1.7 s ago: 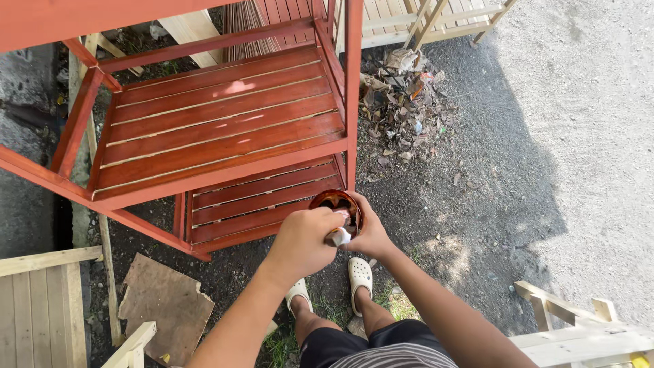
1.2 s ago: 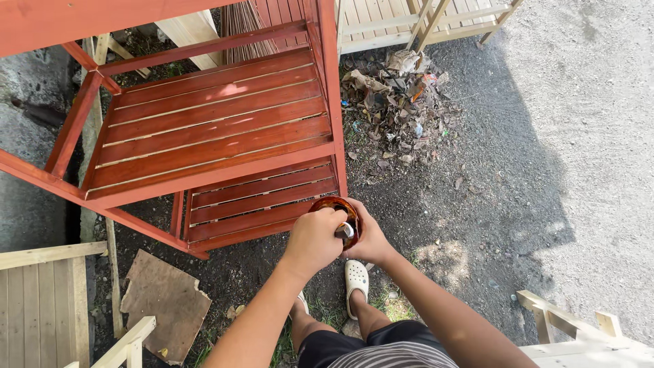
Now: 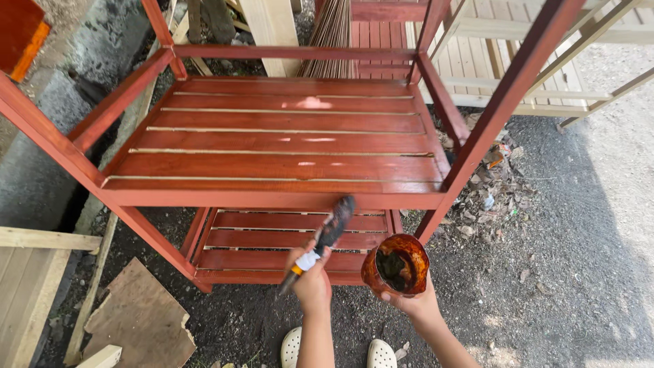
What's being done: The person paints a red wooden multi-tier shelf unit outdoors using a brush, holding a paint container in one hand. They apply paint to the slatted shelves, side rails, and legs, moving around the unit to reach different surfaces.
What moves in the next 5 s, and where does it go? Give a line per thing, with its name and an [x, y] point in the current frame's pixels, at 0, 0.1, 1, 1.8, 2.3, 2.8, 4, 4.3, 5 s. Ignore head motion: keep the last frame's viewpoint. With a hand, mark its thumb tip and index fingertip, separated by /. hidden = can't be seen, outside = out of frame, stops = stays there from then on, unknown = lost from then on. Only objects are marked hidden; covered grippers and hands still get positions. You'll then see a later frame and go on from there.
paintbrush with orange and white-wrapped handle: [319, 248] [294, 242] [195, 242] [126, 236] [215, 231] [342, 237] [366, 239] [406, 235] [143, 238]
stained plastic paint container: [396, 267] [391, 266] [356, 264] [329, 273] [365, 284] [428, 294] [475, 307] [470, 301] [368, 261]
left hand: [325, 252]/[309, 250] [298, 249]/[283, 247] [201, 242]/[185, 249] [139, 233]/[123, 240] [228, 231]/[214, 235] [352, 240]/[343, 241] [366, 240]/[357, 242] [410, 241]/[401, 235] [150, 238]/[127, 245]
right hand: [384, 296]/[401, 259] [378, 295]/[394, 259] [346, 292]/[357, 262] [319, 302]/[331, 257] [353, 314]/[366, 265] [416, 322]/[424, 291] [461, 330]/[470, 300] [455, 322]/[468, 292] [358, 289]/[368, 253]

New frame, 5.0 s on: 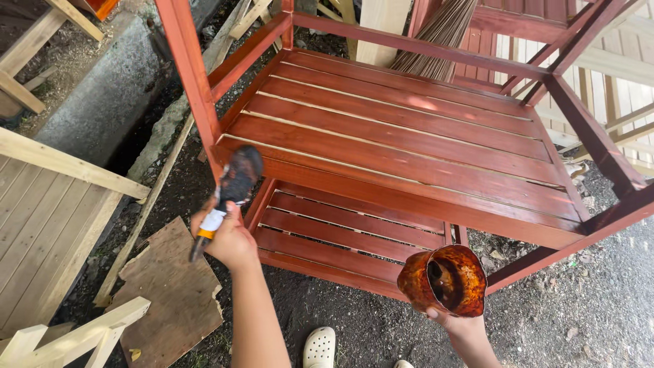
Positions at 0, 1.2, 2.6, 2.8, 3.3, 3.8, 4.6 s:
paintbrush with orange and white-wrapped handle: [226, 202] [511, 279] [218, 137] [249, 144] outside [207, 24] [217, 147]
stained plastic paint container: [445, 282] [575, 328] [410, 272] [390, 260] [394, 216] [419, 208] [396, 225]
left hand: [232, 204]/[210, 206] [518, 283]/[505, 275] [233, 137]/[217, 135] [251, 151]/[241, 140] [257, 11]/[253, 8] [248, 62]/[241, 60] [217, 163]/[214, 139]
right hand: [430, 310]/[443, 273] [553, 351]/[575, 315] [394, 302]/[421, 261] [371, 292]/[402, 247] [375, 253]/[404, 206] [402, 243]/[428, 198] [383, 267]/[413, 201]

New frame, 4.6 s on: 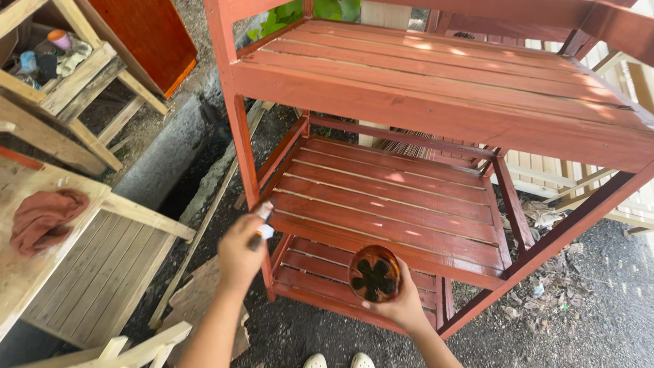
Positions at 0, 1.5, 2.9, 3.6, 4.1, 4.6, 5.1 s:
paintbrush with orange and white-wrapped handle: [262, 227] [278, 275] [197, 55] [218, 127] [228, 178] [200, 99] [206, 68]
stained plastic paint container: [375, 275] [288, 259] [346, 191] [334, 219] [333, 244] [342, 233] [348, 232]
left hand: [261, 236]/[261, 223] [276, 282]/[274, 271] [199, 45]/[185, 56] [213, 124]/[210, 126] [227, 172]/[217, 178] [216, 101]/[193, 95] [221, 70]/[204, 66]
right hand: [365, 304]/[388, 257] [271, 297]/[294, 247] [337, 222]/[355, 178] [328, 248]/[341, 204] [330, 274]/[337, 236] [338, 264]/[347, 222] [343, 261]/[353, 222]

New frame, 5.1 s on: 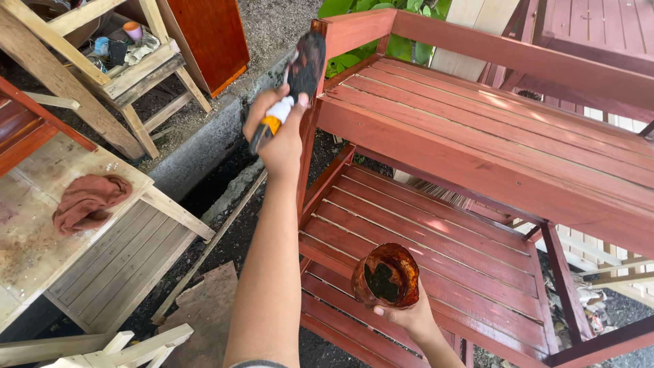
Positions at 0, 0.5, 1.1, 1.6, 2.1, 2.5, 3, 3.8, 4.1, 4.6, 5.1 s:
paintbrush with orange and white-wrapped handle: [289, 96] [288, 175] [286, 232] [278, 256] [285, 217] [279, 253] [280, 261] [270, 289] [263, 243] [277, 255] [274, 293]
stained plastic paint container: [386, 278] [363, 299] [355, 314] [368, 327] [369, 307] [367, 315] [357, 312] [323, 289] [328, 283] [329, 292] [330, 300]
left hand: [303, 100]/[288, 94] [300, 177]/[288, 174] [295, 233]/[284, 231] [286, 258]/[276, 255] [295, 216]/[282, 214] [286, 251]/[276, 249] [288, 261]/[280, 260] [277, 289]/[270, 292] [270, 242]/[263, 246] [283, 254]/[277, 256] [280, 288]/[276, 292]
right hand: [378, 309]/[392, 268] [348, 328]/[372, 291] [340, 343]/[363, 305] [361, 360]/[373, 319] [364, 335]/[375, 295] [363, 344]/[370, 301] [353, 337]/[362, 303] [319, 309]/[327, 280] [325, 302]/[334, 273] [323, 310]/[333, 280] [326, 319]/[335, 286]

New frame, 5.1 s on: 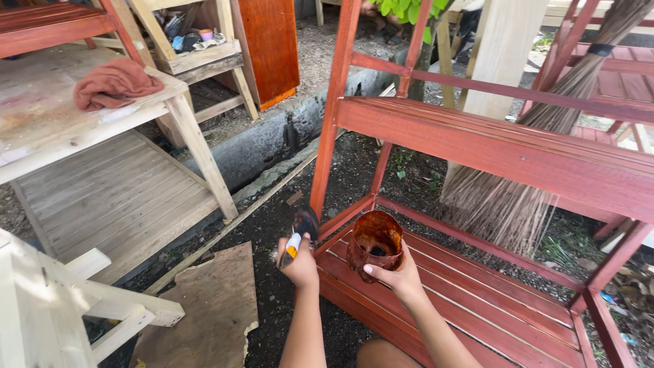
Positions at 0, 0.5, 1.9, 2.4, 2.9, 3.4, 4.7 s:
paintbrush with orange and white-wrapped handle: [297, 238] [289, 289] [299, 288] [315, 268] [337, 151] [316, 241] [345, 156]
stained plastic paint container: [375, 244] [353, 278] [387, 272] [397, 271] [413, 256] [441, 270] [453, 269]
left hand: [306, 232]/[300, 238] [296, 281]/[290, 285] [299, 300]/[300, 283] [323, 287]/[324, 279] [351, 172]/[348, 169] [326, 259]/[329, 254] [356, 182]/[352, 178]
right hand: [368, 266]/[383, 231] [348, 304]/[359, 265] [379, 294]/[392, 264] [389, 293]/[401, 263] [405, 280]/[418, 248] [432, 293]/[445, 262] [443, 292]/[461, 259]

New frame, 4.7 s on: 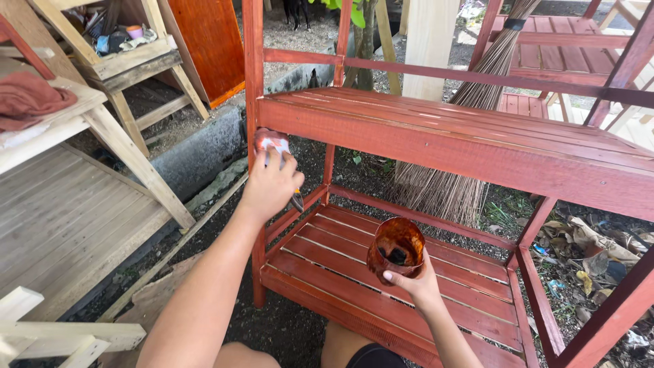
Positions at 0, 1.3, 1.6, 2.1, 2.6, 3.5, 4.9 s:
paintbrush with orange and white-wrapped handle: [277, 155] [460, 245] [526, 272] [530, 319] [426, 264] outside outside
stained plastic paint container: [395, 250] [469, 308] outside [535, 325] [403, 290] [469, 130] outside
left hand: [291, 179]/[288, 176] [471, 273]/[478, 244] [551, 299]/[543, 273] [514, 326]/[548, 316] [414, 263]/[426, 262] outside outside
right hand: [387, 274]/[403, 240] [447, 334]/[491, 288] outside [497, 354]/[557, 304] [382, 300]/[405, 256] [456, 172]/[460, 114] outside

